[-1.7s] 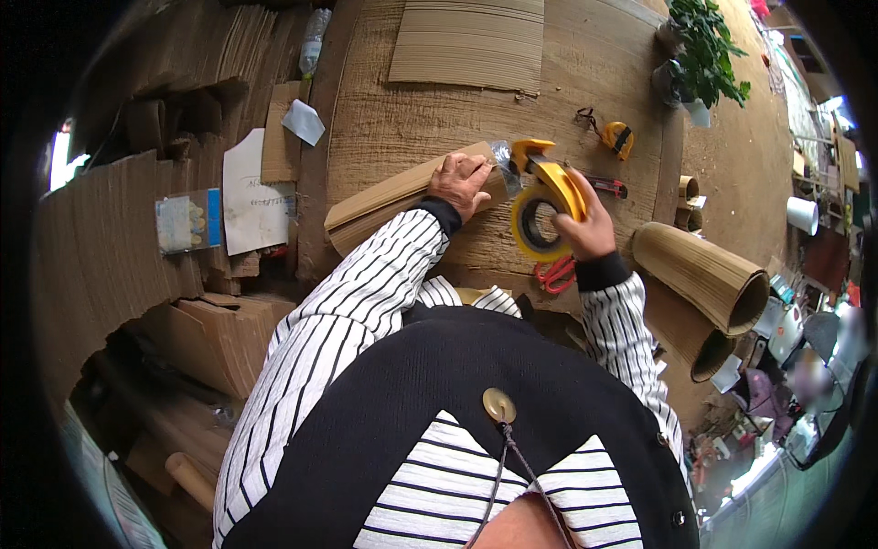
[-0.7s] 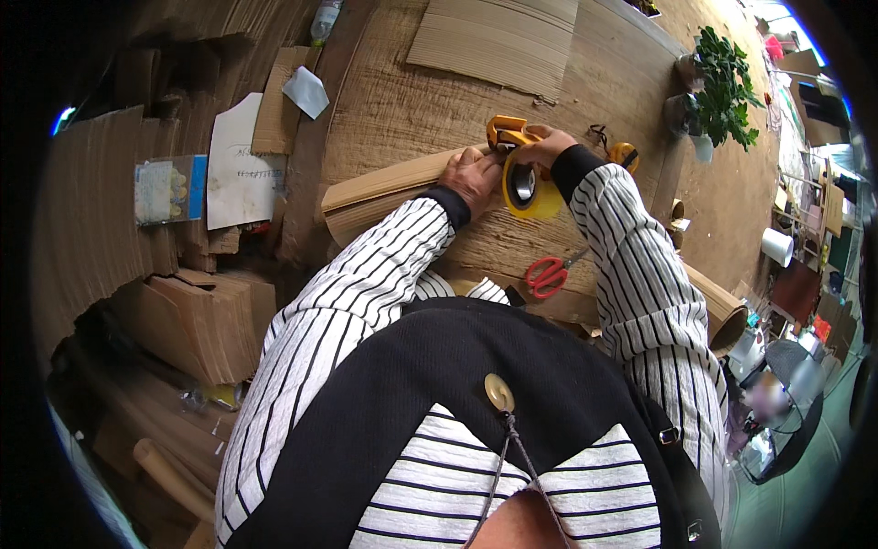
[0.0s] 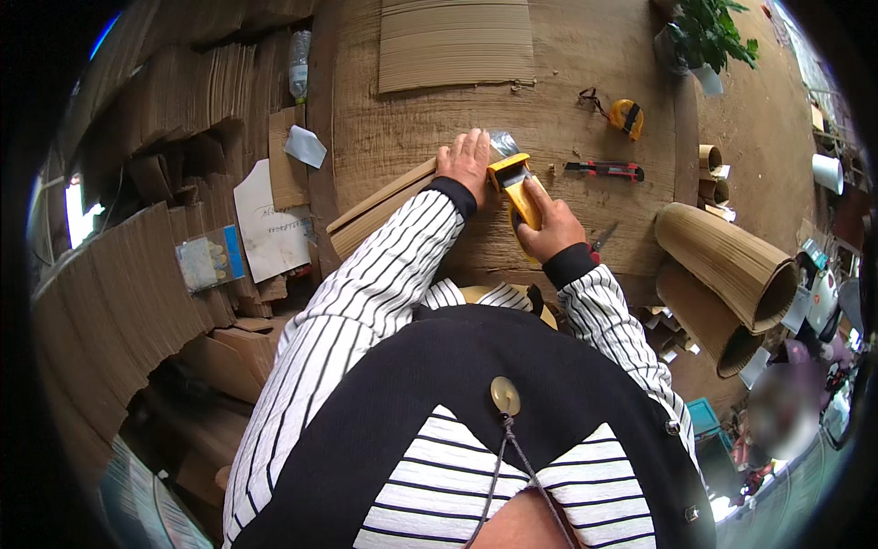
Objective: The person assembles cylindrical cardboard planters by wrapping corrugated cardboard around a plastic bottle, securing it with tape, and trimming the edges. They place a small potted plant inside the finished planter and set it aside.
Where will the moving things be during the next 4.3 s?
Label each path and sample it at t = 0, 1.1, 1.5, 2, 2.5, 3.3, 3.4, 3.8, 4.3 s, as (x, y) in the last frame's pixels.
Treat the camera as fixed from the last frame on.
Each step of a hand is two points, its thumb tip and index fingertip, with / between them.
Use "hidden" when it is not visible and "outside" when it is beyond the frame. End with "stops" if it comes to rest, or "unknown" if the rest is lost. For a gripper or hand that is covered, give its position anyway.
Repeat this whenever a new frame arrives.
rolled corrugated cardboard tube: (412, 187) (437, 196) (386, 183) (404, 188) (366, 157) (360, 137) (364, 140) (418, 236) (414, 221)
yellow packing tape dispenser: (520, 199) (518, 206) (457, 162) (531, 223) (434, 133) (429, 132) (434, 129) (500, 233) (488, 210)
left hand: (481, 183)/(483, 134) (462, 164)/(467, 146) (424, 165)/(408, 116) (439, 172)/(416, 112) (382, 128)/(373, 83) (380, 121)/(377, 72) (385, 121)/(382, 76) (428, 205)/(434, 162) (436, 196)/(404, 141)
right hand: (523, 228)/(529, 183) (527, 241)/(522, 199) (474, 201)/(465, 154) (546, 259)/(535, 213) (448, 168)/(439, 129) (442, 151)/(436, 127) (447, 154)/(440, 126) (516, 265)/(508, 222) (515, 248)/(498, 195)

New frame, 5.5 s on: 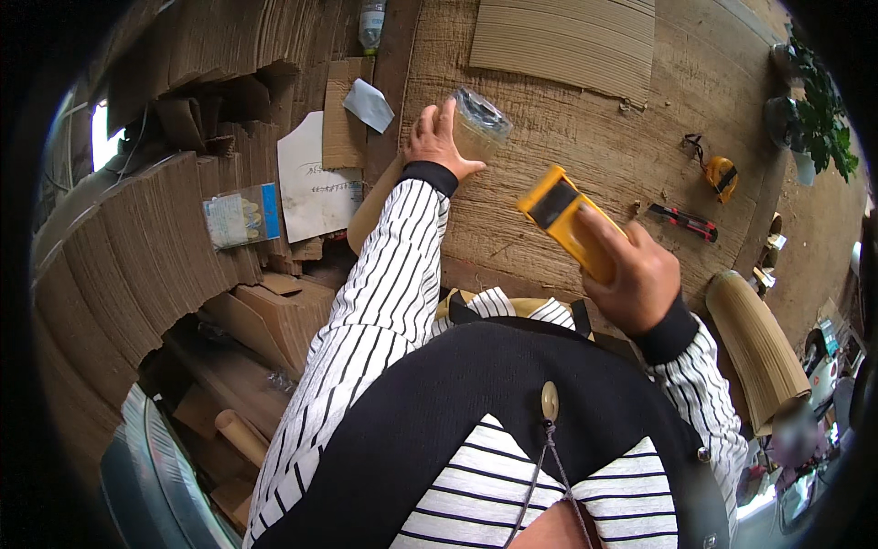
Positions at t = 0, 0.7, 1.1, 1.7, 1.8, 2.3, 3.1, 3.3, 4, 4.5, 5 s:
rolled corrugated cardboard tube: (423, 172) (419, 152) (440, 173) (457, 203) (462, 206) (456, 194) (456, 148) (462, 176) (453, 237) (455, 229) (461, 205)
yellow packing tape dispenser: (571, 224) (494, 135) (576, 204) (528, 228) (546, 228) (602, 211) (536, 273) (514, 261) (585, 249) (593, 234) (574, 333)
left hand: (479, 166)/(451, 100) (435, 125)/(433, 76) (466, 160)/(462, 94) (491, 239)/(482, 173) (491, 240)/(480, 173) (510, 231)/(520, 164) (546, 181)/(548, 124) (544, 216)/(550, 157) (506, 274)/(481, 208) (517, 274)/(520, 201) (543, 233)/(543, 169)
right hand: (591, 272)/(582, 215) (510, 152)/(500, 131) (586, 224)/(595, 180) (559, 234)/(541, 209) (576, 239)/(557, 219) (611, 223)/(607, 191) (543, 271)/(544, 243) (515, 253)/(520, 238) (592, 252)/(570, 227) (595, 236)/(585, 200) (581, 338)/(586, 305)

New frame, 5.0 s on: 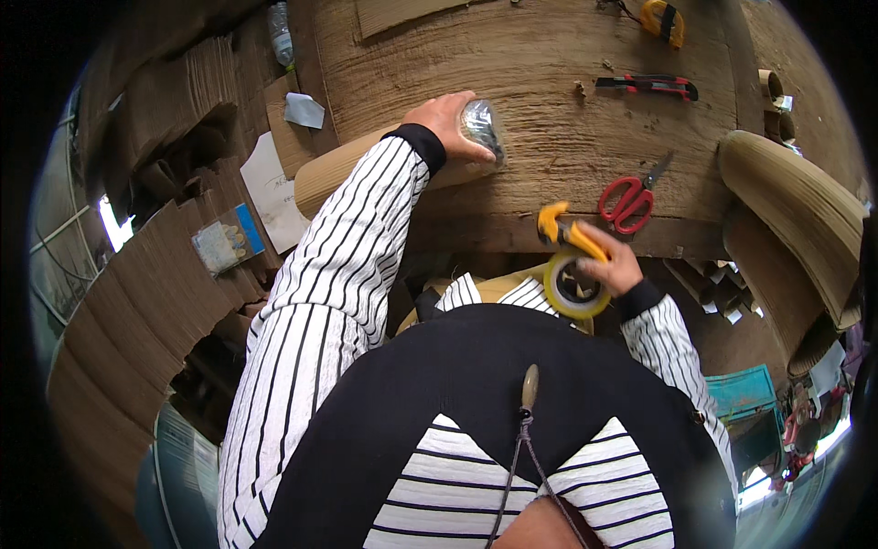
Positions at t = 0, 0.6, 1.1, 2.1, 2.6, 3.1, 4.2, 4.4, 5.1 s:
rolled corrugated cardboard tube: (395, 158) (429, 150) (402, 139) (392, 76) (468, 220) (466, 257) (472, 249) (461, 253) (412, 313)
yellow packing tape dispenser: (573, 261) (446, 263) (555, 237) (569, 207) (589, 154) (570, 165) (569, 234) (566, 244) (487, 232)
left hand: (489, 156)/(471, 95) (464, 86)/(444, 49) (349, 184)/(331, 157) (325, 65)/(327, 43) (403, 207)/(414, 165) (429, 244)/(448, 210) (344, 216)/(334, 200) (423, 264)/(426, 256) (403, 291)/(395, 283)
right hand: (581, 264)/(579, 225) (456, 258)/(438, 236) (564, 245)/(563, 205) (580, 206)/(588, 151) (613, 166)/(633, 81) (610, 177)/(614, 87) (614, 236)/(574, 165) (614, 240)/(564, 178) (532, 221)/(472, 178)

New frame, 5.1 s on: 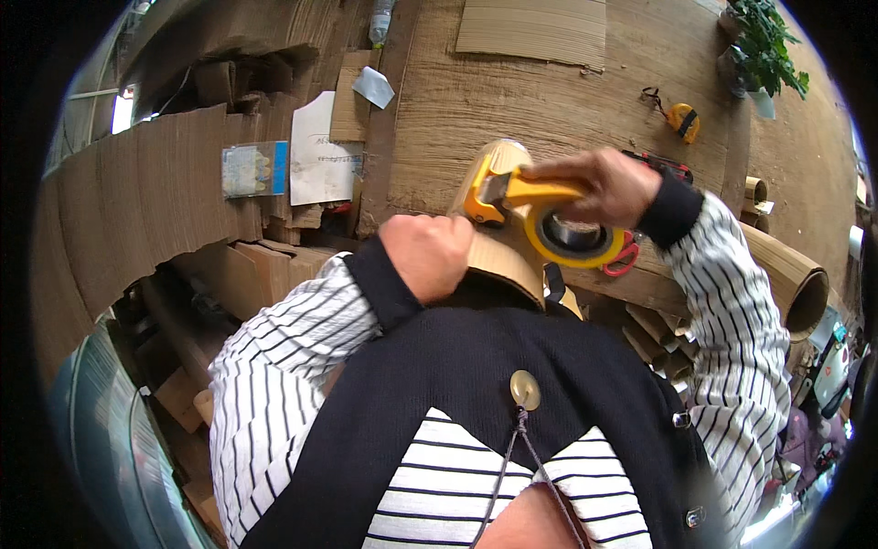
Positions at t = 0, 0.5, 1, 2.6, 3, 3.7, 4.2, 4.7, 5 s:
rolled corrugated cardboard tube: (499, 236) (424, 236) (406, 248) (391, 228) (415, 192) (465, 175) (466, 175) (490, 173) (511, 193)
yellow packing tape dispenser: (549, 209) (453, 179) (311, 248) (490, 182) (678, 255) (656, 294) stops
red-handled scissors: (623, 253) (623, 253) (623, 253) (623, 253) (623, 253) (618, 254) (626, 246) (592, 281) (448, 347)
left hand: (448, 249)/(445, 239) (400, 265)/(390, 240) (378, 298)/(380, 274) (332, 215)/(338, 197) (365, 151)/(377, 124) (462, 141)/(478, 121) (433, 116)/(444, 99) (465, 119)/(482, 106) (491, 130)/(507, 112)
right hand: (569, 219)/(534, 177) (510, 183)/(473, 150) (531, 235)/(489, 206) (503, 191)/(508, 147) (676, 246)/(682, 235) (611, 255)/(623, 236) (606, 243)/(635, 244) (600, 249)/(626, 220) (585, 274)/(610, 228)

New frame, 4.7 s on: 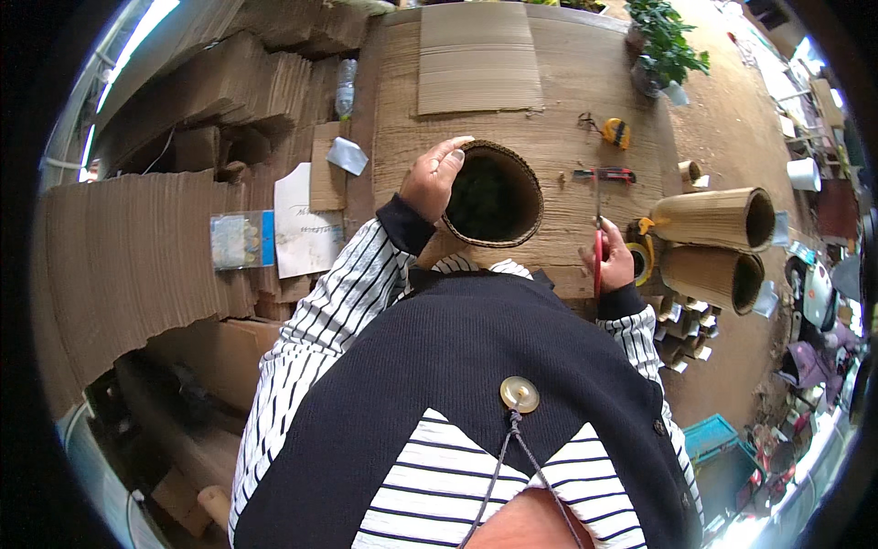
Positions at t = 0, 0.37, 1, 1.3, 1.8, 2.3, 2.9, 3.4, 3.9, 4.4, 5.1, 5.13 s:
rolled corrugated cardboard tube: (487, 199) (511, 208) (511, 207) (505, 211) (502, 214) (492, 210) (495, 220) (497, 213) (504, 209) (503, 206) (518, 206) (519, 206)
red-handled scissors: (598, 240) (567, 250) (568, 239) (564, 229) (573, 224) (562, 205) (557, 193) (554, 183) (561, 176) (561, 170) (573, 170) (569, 167)
left hand: (456, 161)/(466, 150) (485, 162)/(492, 148) (490, 185)/(497, 159) (481, 184)/(499, 162) (485, 188)/(484, 156) (466, 179)/(484, 158) (469, 186)/(479, 169) (469, 177)/(478, 163) (482, 172)/(490, 157) (477, 169)/(487, 153) (482, 198)/(481, 170) (482, 198)/(483, 171)
right hand: (580, 251)/(594, 222) (579, 263)/(589, 220) (581, 243)/(587, 213) (576, 233)/(580, 206) (578, 232)/(592, 221) (573, 214)/(582, 200) (570, 200)/(578, 184) (570, 185)/(578, 167) (578, 181)/(582, 166) (580, 175)/(584, 163) (592, 173)/(596, 156) (590, 172)/(593, 154)

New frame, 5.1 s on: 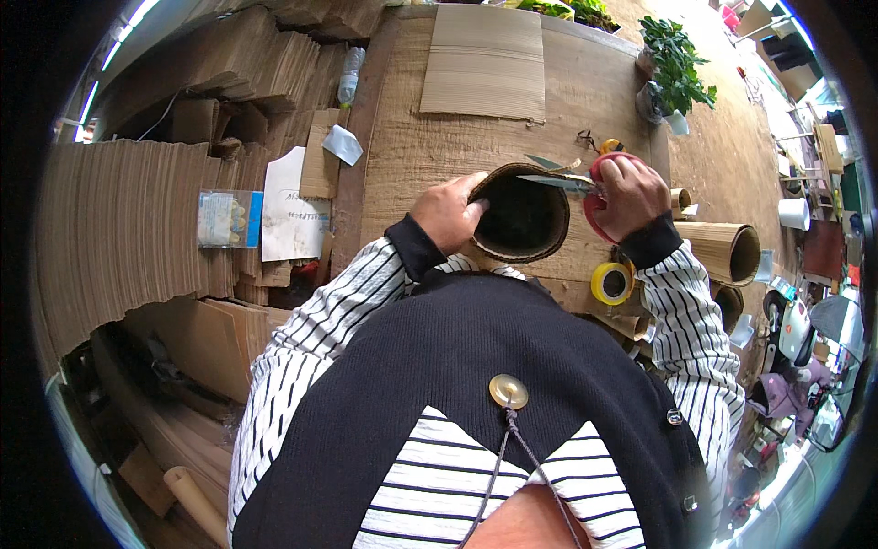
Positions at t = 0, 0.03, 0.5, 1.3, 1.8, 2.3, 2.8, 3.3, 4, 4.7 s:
rolled corrugated cardboard tube: (517, 215) (518, 215) (502, 224) (497, 223) (494, 217) (499, 226) (509, 237) (517, 243) (524, 248) (475, 236)
red-handled scissors: (584, 185) (580, 182) (579, 198) (570, 201) (570, 202) (576, 204) (569, 199) (569, 201) (567, 204) (555, 267)
left hand: (483, 203)/(484, 175) (483, 203)/(486, 176) (482, 187)/(491, 174) (472, 185)/(481, 170) (475, 178)/(480, 164) (480, 196)/(482, 174) (487, 206)/(497, 186) (491, 215)/(508, 193) (490, 234)/(512, 206) (414, 231)/(442, 196)
right hand: (596, 191)/(602, 175) (593, 190)/(599, 173) (593, 210)/(600, 197) (571, 211)/(581, 192) (577, 214)/(587, 200) (582, 210)/(589, 196) (579, 207)/(590, 192) (585, 207)/(590, 186) (586, 208)/(591, 192) (546, 261)/(549, 257)

